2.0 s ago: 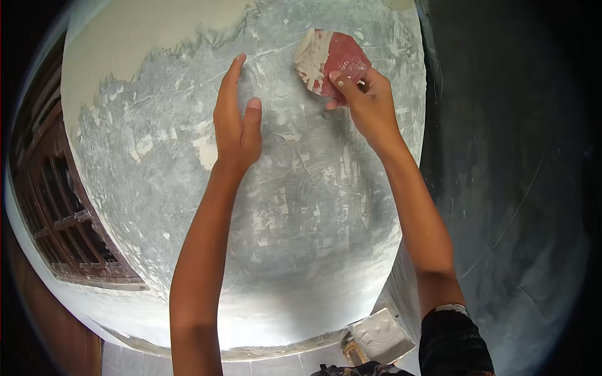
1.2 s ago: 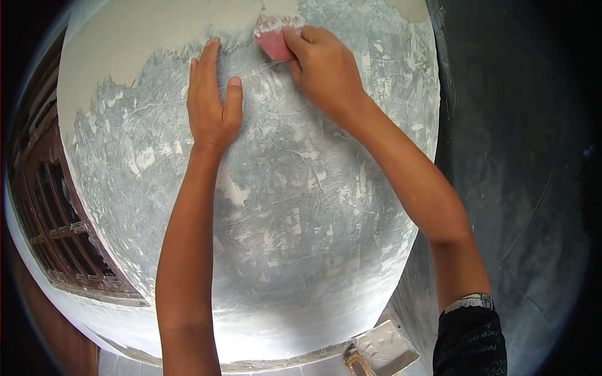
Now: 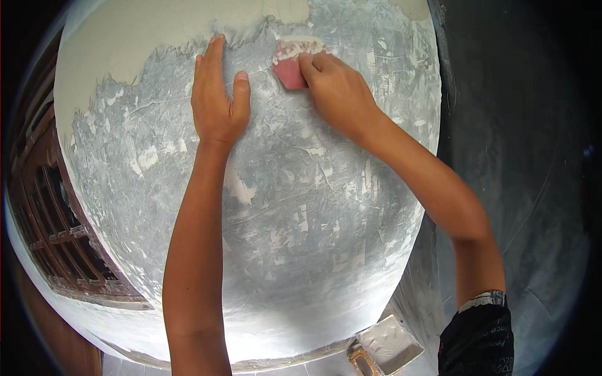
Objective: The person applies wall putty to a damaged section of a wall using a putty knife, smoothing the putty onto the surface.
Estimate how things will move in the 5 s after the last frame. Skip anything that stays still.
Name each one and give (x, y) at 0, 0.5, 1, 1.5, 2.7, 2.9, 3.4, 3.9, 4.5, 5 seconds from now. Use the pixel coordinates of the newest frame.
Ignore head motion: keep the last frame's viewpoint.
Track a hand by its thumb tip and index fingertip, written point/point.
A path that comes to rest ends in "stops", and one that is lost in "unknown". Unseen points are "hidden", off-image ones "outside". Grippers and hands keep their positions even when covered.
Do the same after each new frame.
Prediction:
red plastic putty scraper: (298, 61) (291, 66) (301, 35) (319, 5) (266, 50) outside (288, 3) outside (297, 3) (285, 29)
left hand: (242, 69)/(231, 33) (244, 72)/(225, 36) (249, 68)/(232, 33) (252, 67)/(234, 31) (241, 71)/(224, 36) (241, 63)/(223, 30) (231, 65)/(216, 31) (233, 66)/(218, 32) (234, 65)/(219, 32) (226, 69)/(211, 36)
right hand: (324, 57)/(317, 43) (315, 75)/(302, 56) (314, 50)/(311, 43) (337, 19)/(335, 14) (302, 58)/(295, 51) (312, 17)/(308, 9) (307, 19)/(305, 14) outside (317, 22)/(312, 15) (303, 48)/(298, 39)

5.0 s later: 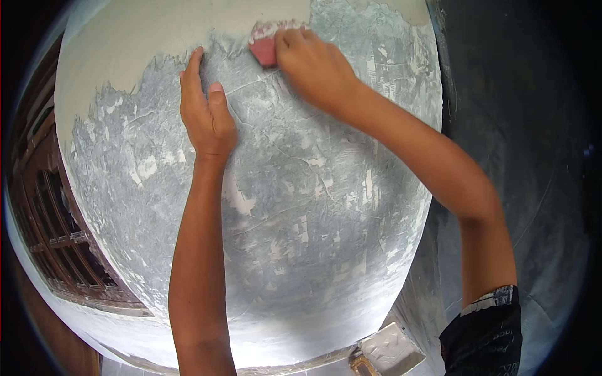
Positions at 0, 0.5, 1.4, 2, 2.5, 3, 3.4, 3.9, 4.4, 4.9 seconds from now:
red plastic putty scraper: (272, 42) (298, 62) (296, 58) (277, 41) (289, 42) (308, 18) (305, 62) (309, 46) (299, 35) (299, 29)
left hand: (213, 85)/(198, 51) (212, 86)/(197, 52) (224, 87)/(212, 52) (222, 90)/(209, 53) (228, 89)/(215, 52) (231, 86)/(217, 50) (225, 88)/(212, 51) (226, 90)/(215, 53) (228, 88)/(214, 51) (230, 87)/(215, 51)
right hand: (290, 61)/(284, 51) (321, 77)/(314, 66) (318, 77)/(305, 59) (309, 58)/(300, 48) (316, 65)/(308, 50) (332, 42)/(322, 27) (331, 82)/(322, 72) (336, 69)/(325, 59) (324, 57)/(316, 46) (325, 55)/(317, 46)

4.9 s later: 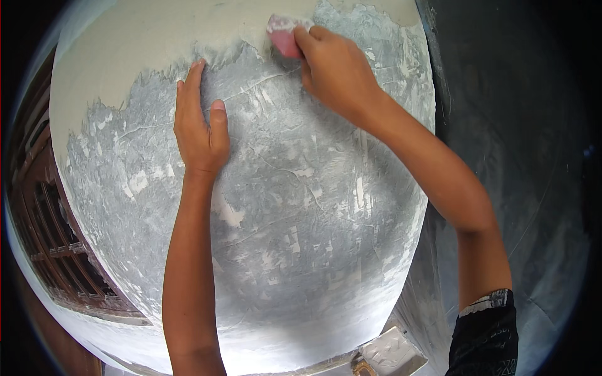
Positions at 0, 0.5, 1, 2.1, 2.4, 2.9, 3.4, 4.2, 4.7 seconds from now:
red plastic putty scraper: (288, 35) (291, 11) (291, 8) (272, 9) (275, 28) (293, 8) (290, 6) (259, 73) (268, 41)
right hand: (315, 61)/(307, 51) (312, 34)/(305, 23) (315, 27)/(310, 17) (288, 17)/(290, 15) (301, 49)/(291, 35) (314, 35)/(310, 21) (299, 15)/(305, 17) (287, 92)/(281, 81) (295, 63)/(286, 48)

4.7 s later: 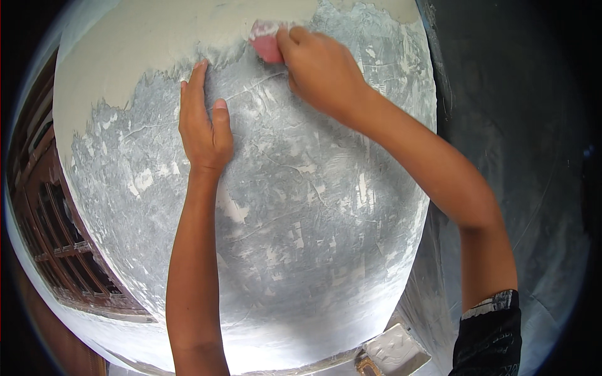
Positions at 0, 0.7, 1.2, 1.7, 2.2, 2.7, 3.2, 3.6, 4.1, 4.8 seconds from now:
red plastic putty scraper: (271, 40) (280, 17) (274, 30) (250, 74) (267, 89) (246, 80) (252, 40) (241, 49) (244, 46) (279, 44)
right hand: (297, 62)/(288, 47) (288, 30)/(292, 24) (291, 45)/(284, 37) (274, 80)/(267, 73) (291, 106)/(285, 96) (277, 94)/(263, 75) (279, 61)/(268, 45) (265, 72)/(258, 61) (271, 70)/(266, 60) (297, 62)/(287, 45)

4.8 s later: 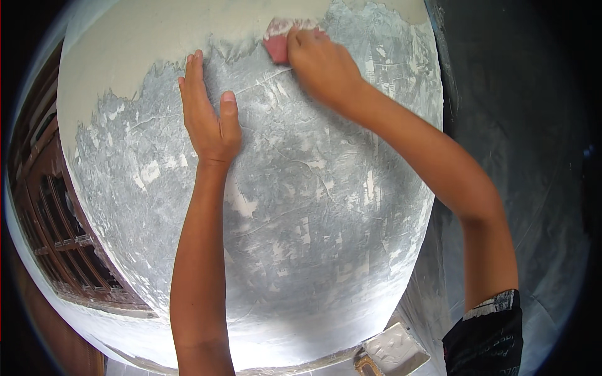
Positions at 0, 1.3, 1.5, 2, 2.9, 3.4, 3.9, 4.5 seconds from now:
red plastic putty scraper: (286, 39) (317, 173) (349, 210) (389, 290) (374, 373) outside outside outside
left hand: (229, 90)/(200, 52) (232, 121)/(203, 82) (253, 201)/(225, 153) (352, 312)/(338, 290) (365, 374)/(356, 368) outside/(351, 372) outside/(357, 375) outside/(354, 375)
right hand: (304, 58)/(294, 41) (323, 184)/(321, 178) (352, 219)/(353, 231) (392, 291)/(386, 294) outside outside outside outside

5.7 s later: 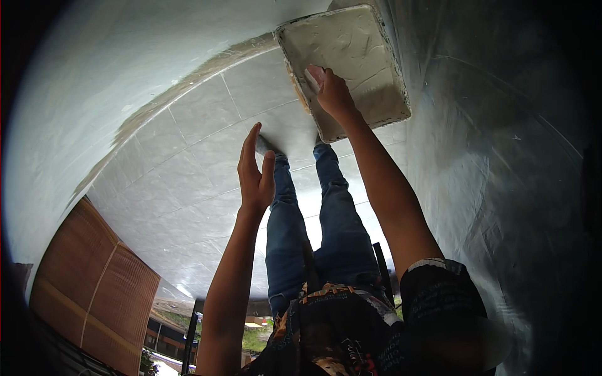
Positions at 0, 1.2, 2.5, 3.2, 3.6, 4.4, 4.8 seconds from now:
red plastic putty scraper: (316, 78) (261, 112) hidden hidden hidden hidden hidden
left hand: (271, 150)/(256, 125) (100, 230)/(78, 152) unknown
right hand: (320, 86)/(323, 78) (289, 124)/(266, 92) unknown

